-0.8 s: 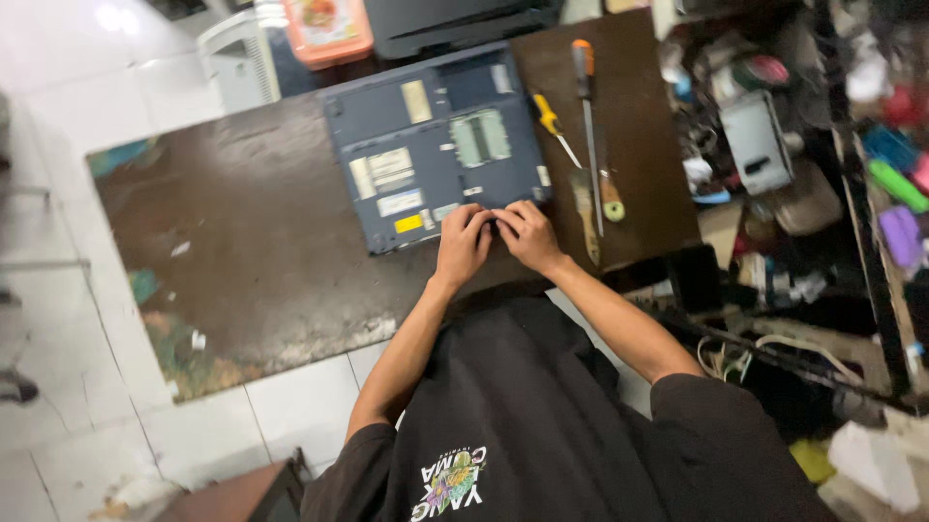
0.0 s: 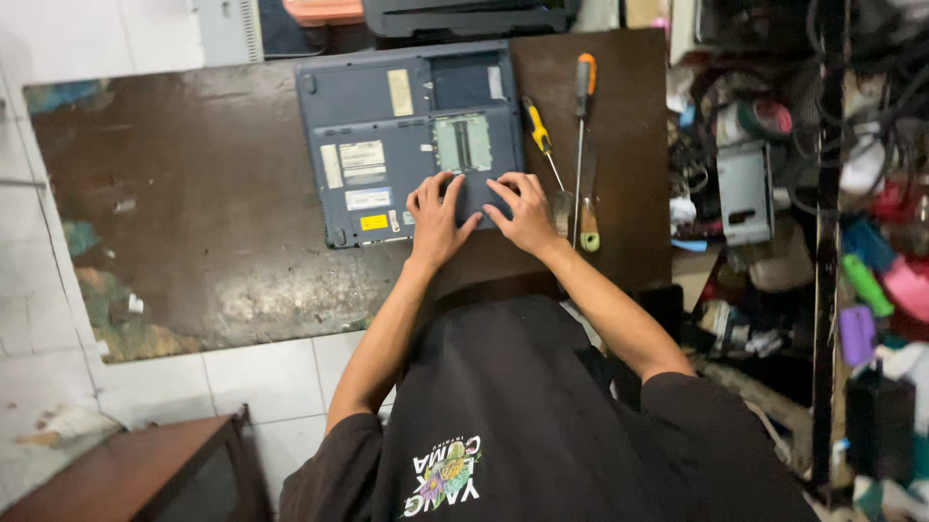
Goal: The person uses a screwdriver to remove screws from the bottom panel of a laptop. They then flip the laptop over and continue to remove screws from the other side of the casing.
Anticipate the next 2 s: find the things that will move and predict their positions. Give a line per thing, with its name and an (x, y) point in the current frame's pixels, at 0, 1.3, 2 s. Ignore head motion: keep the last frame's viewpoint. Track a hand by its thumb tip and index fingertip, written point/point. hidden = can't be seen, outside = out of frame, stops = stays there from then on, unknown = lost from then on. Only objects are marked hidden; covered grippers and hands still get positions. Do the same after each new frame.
left hand: (476, 218)/(463, 179) (431, 205)/(432, 176) (429, 214)/(429, 181)
right hand: (484, 205)/(488, 183) (446, 215)/(446, 207) (440, 224)/(443, 216)

